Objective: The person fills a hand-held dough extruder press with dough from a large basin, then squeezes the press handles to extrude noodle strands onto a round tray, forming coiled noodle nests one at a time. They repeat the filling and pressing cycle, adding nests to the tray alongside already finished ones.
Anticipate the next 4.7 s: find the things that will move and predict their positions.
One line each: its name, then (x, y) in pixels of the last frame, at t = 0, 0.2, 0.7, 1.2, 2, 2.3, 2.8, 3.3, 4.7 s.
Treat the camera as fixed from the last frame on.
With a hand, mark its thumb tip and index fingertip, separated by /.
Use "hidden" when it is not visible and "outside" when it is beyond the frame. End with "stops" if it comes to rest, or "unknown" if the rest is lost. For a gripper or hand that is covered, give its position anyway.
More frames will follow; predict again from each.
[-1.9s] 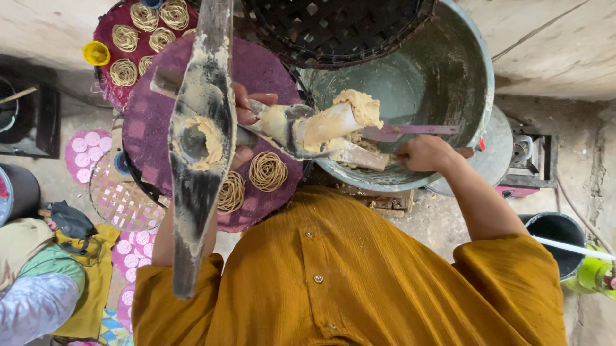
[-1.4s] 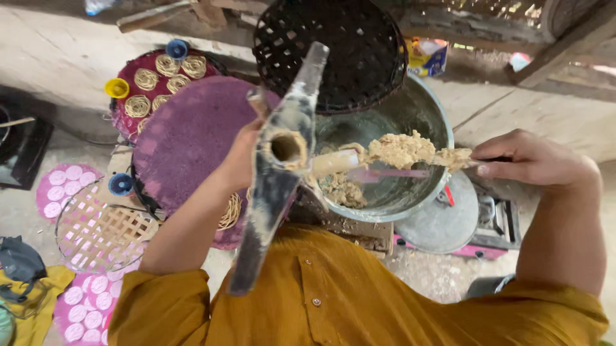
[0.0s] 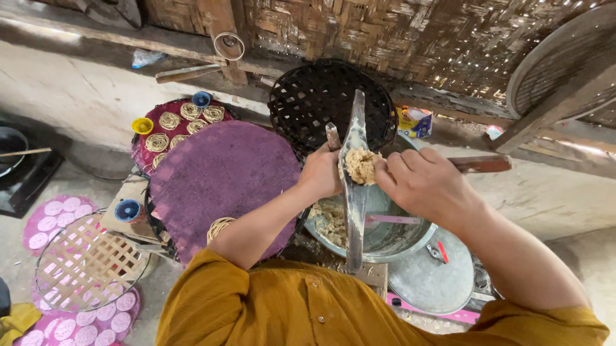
wooden press half with metal barrel: (354, 171) (336, 160) (343, 166) (338, 165) (333, 156) (326, 148) (331, 142) (212, 159) (197, 201)
wooden press half with plunger: (335, 144) (353, 177) (364, 171) (345, 208) (352, 182) (350, 175) (349, 157) (286, 160) (195, 178)
wooden-handled dough knife: (443, 167) (454, 156) (429, 160) (412, 174) (408, 177) (382, 196) (393, 201) (365, 229) hidden
left hand: (353, 176)/(353, 153) (339, 163)/(336, 143) (345, 171)/(344, 150) (336, 170)/(336, 153) (339, 163)/(338, 146) (328, 153)/(323, 143) (328, 145)/(323, 132) (235, 155)/(224, 123) (205, 213)/(195, 181)
right hand: (401, 176)/(389, 163) (443, 157)/(451, 150) (436, 167)/(443, 154) (375, 170)/(379, 170) (408, 183)/(419, 175) (382, 200)/(390, 193) (400, 207)/(405, 195) (375, 200)/(367, 191) (223, 232)/(202, 181)

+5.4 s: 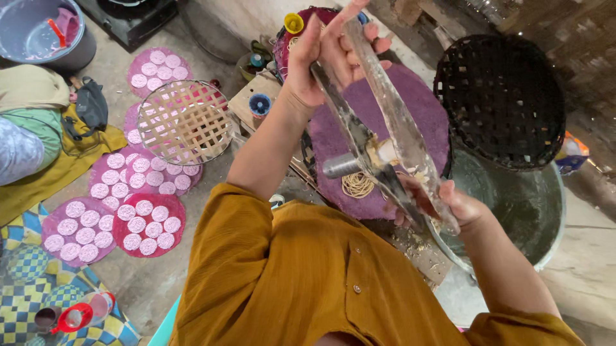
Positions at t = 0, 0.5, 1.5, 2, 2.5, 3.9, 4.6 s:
wooden press half with metal barrel: (366, 156) (353, 152) (341, 153) (378, 144) (391, 143) (402, 145) (417, 138)
wooden press half with plunger: (404, 139) (371, 133) (364, 152) (404, 135) (412, 137) (425, 141) (437, 137)
left hand: (303, 18)/outside (288, 27)/(330, 13) (279, 41)/(325, 30) (333, 12)/(381, 7) (353, 20)/(396, 17) (378, 12)/(426, 10) (396, 14)/(434, 14)
right hand: (449, 185)/(393, 184) (407, 172)/(388, 187) (398, 208)/(397, 210) (430, 201)/(420, 195) (434, 187)/(423, 194) (450, 201)/(433, 195) (458, 186)/(449, 195)

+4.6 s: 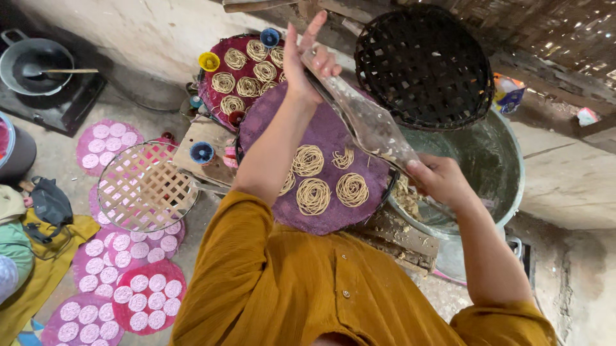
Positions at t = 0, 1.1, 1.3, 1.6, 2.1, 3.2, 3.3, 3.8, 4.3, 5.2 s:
wooden press half with metal barrel: (356, 135) (355, 146) (361, 150) (400, 137) (487, 164) (432, 175) (427, 161) (419, 147) (420, 152) (375, 152)
wooden press half with plunger: (373, 127) (374, 144) (379, 142) (420, 128) (514, 153) (541, 200) (511, 183) (486, 171) (484, 167) (410, 189)
wooden-handled dough knife: hidden hidden hidden hidden hidden (471, 222) (471, 222) (466, 217) (440, 228) (506, 213)
left hand: (289, 29)/(325, 16) (307, 46)/(347, 40) (302, 48)/(345, 41) (317, 45)/(360, 43) (469, 168)/(464, 160) (438, 199)/(457, 157) (451, 188)/(462, 156) (445, 174)/(455, 145) (443, 178)/(457, 153) (390, 175)/(392, 150)
right hand: (411, 165)/(408, 175) (404, 181)/(402, 173) (410, 181)/(404, 178) (448, 174)/(428, 177) (507, 165)/(529, 138) outside (555, 221)/(569, 222) (455, 218)/(449, 215) (429, 233)/(417, 228) (508, 229)/(497, 214)

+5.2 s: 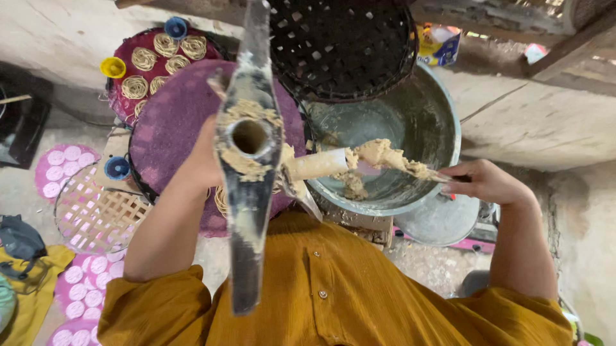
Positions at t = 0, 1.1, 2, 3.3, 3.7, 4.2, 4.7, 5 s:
wooden press half with metal barrel: (249, 139) (320, 114) (338, 125) (325, 110) (337, 123) (336, 127) (336, 107) (349, 113)
wooden press half with plunger: (298, 173) (339, 147) (333, 159) (343, 149) (351, 156) (350, 159) (358, 147) (369, 143)
wooden-handled dough knife: (433, 175) (456, 144) (441, 136) (449, 138) (424, 137) (433, 152) (396, 151) (403, 147)
left hand: (271, 162)/(271, 133) (318, 122)/(309, 112) (335, 140)/(327, 123) (320, 120)/(313, 109) (336, 139)/(331, 119) (328, 139)/(321, 126) (338, 117)/(332, 102) (343, 121)/(337, 105)
right hand: (446, 190)/(436, 175) (450, 132)/(461, 112) (376, 146)/(372, 125) (446, 132)/(456, 114) (415, 133)/(434, 126) (388, 140)/(379, 131) (398, 158)/(405, 147) (405, 142)/(414, 138)

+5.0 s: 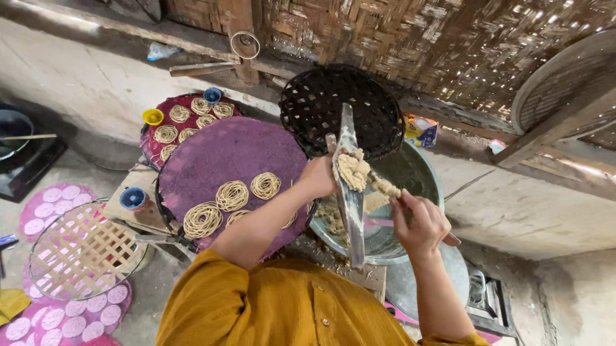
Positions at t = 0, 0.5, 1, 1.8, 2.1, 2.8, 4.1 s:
wooden press half with metal barrel: (349, 175) (351, 176) (339, 172) (268, 148) (260, 147) (313, 195) (59, 166)
wooden press half with plunger: (366, 202) (367, 208) (349, 213) (319, 215) (334, 180) (346, 156) (171, 219)
wooden-handled dough knife: (397, 194) (395, 188) (401, 188) (380, 226) (392, 239) (354, 218) (367, 248)
round tray with purple mat: (234, 187) (234, 187) (234, 187) (234, 187) (234, 187) (234, 187) (253, 182)
left hand: (344, 181)/(340, 168) (345, 177)/(339, 171) (342, 180)/(341, 170) (282, 176)/(288, 164) (297, 160)/(290, 152) (336, 187)/(329, 170) (71, 198)/(82, 178)
right hand: (397, 197)/(405, 194) (392, 193)/(401, 187) (403, 197)/(412, 191) (382, 232)/(389, 225) (400, 251)/(405, 243) (356, 239)/(359, 237) (300, 251)/(294, 253)

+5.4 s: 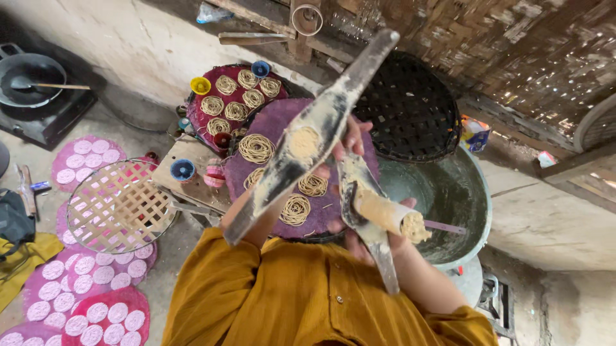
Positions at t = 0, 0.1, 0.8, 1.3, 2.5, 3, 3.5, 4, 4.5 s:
wooden press half with metal barrel: (305, 144) (313, 148) (315, 177) (327, 162) (382, 202) (373, 202) (370, 200) (360, 211) (383, 182)
wooden press half with plunger: (364, 202) (368, 198) (375, 178) (407, 168) (422, 187) (400, 191) (400, 200) (384, 212) (405, 178)
left hand: (330, 173)/(339, 152) (329, 179)/(346, 126) (323, 199)/(341, 165) (323, 179)/(323, 164) (370, 107)/(391, 81) (322, 98)/(339, 116) (312, 93)/(332, 115) (311, 109)/(330, 131) (335, 74)/(375, 76)
right hand: (399, 199)/(346, 195) (417, 196)/(352, 191) (408, 179)/(361, 181) (401, 199)/(422, 155) (465, 243)/(399, 227) (435, 239)/(411, 233) (436, 261)/(412, 238) (418, 270)/(399, 253) (438, 232)/(413, 222)

